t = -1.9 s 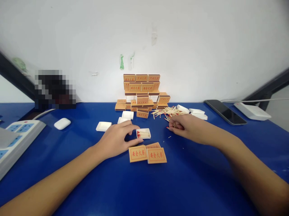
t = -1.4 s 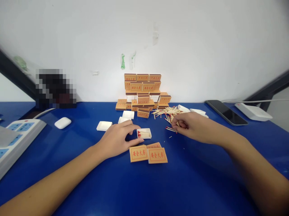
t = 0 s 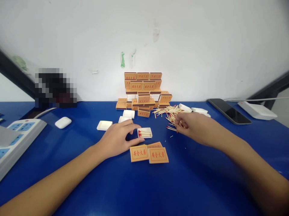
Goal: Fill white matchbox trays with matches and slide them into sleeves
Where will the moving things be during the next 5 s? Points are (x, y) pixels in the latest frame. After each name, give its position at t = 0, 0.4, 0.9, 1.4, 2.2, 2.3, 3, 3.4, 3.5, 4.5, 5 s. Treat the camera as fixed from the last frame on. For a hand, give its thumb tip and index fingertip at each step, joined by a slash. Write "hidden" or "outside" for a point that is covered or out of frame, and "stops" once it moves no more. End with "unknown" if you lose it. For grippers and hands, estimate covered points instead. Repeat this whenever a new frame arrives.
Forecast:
small bunch of red-tipped matches: (172, 128) (171, 128) (168, 128) (168, 128) hidden hidden (169, 127) (168, 129) (168, 128) (166, 127) (143, 132)
right hand: (177, 126)/(181, 128) (172, 127)/(177, 129) (177, 120)/(180, 124) (174, 125)/(180, 129) (160, 118)/(167, 124) (161, 119)/(166, 125) (173, 123)/(178, 128) (168, 128)/(173, 132) (169, 127)/(172, 133) (168, 127)/(174, 131) (156, 130)/(151, 135)

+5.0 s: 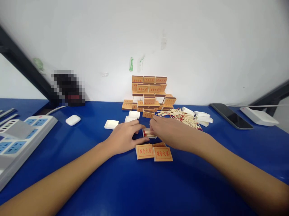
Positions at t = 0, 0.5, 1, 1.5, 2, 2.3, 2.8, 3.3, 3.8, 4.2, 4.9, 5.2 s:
red-tipped match: hidden hidden hidden hidden hidden hidden (173, 126) (172, 125) (147, 130) hidden hidden hidden
red-tipped match: hidden hidden hidden hidden hidden hidden hidden hidden hidden hidden (179, 131) (163, 129)
right hand: (161, 131)/(157, 135) (155, 128)/(154, 131) (158, 130)/(158, 134) (157, 132)/(158, 135) (155, 132)/(154, 134) (155, 131)/(154, 134) (167, 115)/(163, 113) (172, 125)/(175, 128) (153, 131)/(152, 132) (171, 113)/(173, 118) (182, 130)/(183, 133) (167, 128)/(169, 131)

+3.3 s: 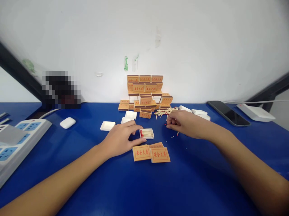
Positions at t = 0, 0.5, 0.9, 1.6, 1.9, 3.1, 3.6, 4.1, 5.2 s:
red-tipped match: (169, 125) (143, 130) hidden hidden hidden hidden hidden hidden hidden
red-tipped match: hidden hidden hidden (176, 131) (160, 128) hidden hidden hidden hidden
right hand: (169, 125)/(172, 127) (150, 131)/(149, 133) (167, 113)/(170, 118) (180, 129)/(180, 132) (164, 128)/(166, 131) (158, 130)/(157, 132) (152, 133)/(152, 136) (179, 114)/(180, 117) (158, 112)/(157, 114)

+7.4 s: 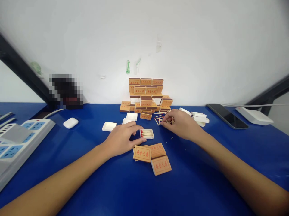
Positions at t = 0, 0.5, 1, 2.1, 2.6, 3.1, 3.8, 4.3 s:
red-tipped match: (159, 119) (158, 118) (152, 128) (150, 132) (147, 132) (148, 131) (151, 128) (148, 128)
right hand: (162, 122)/(165, 124) (157, 121)/(161, 123) (154, 128)/(155, 131) (158, 117)/(160, 120) (150, 130)/(150, 134) (151, 129)/(152, 133) (154, 127)/(146, 125) (150, 125)/(149, 127)

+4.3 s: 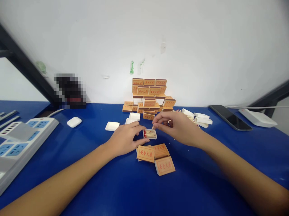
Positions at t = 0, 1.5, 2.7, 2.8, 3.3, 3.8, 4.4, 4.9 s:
few red-tipped matches: hidden (162, 118) (163, 120) (163, 120) (163, 120) (161, 121) (162, 122) (164, 125)
right hand: (154, 125)/(153, 127) (169, 112)/(169, 114) (165, 118)/(164, 119) (166, 118)/(164, 120) (165, 119)/(163, 121) (160, 121)/(159, 120) (161, 122)/(161, 122) (162, 123)/(161, 123)

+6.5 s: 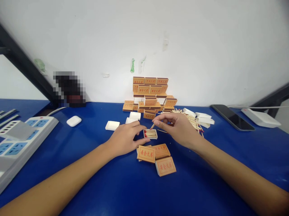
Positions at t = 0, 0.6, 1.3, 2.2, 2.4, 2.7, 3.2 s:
few red-tipped matches: (153, 127) (150, 131) (151, 132) (149, 132) (150, 133) hidden hidden
right hand: (154, 121)/(153, 125) (151, 128)/(152, 130) (158, 125)/(156, 128) (154, 131)/(153, 133) (158, 128)/(157, 130) (161, 130)/(162, 132) (158, 125)/(152, 127)

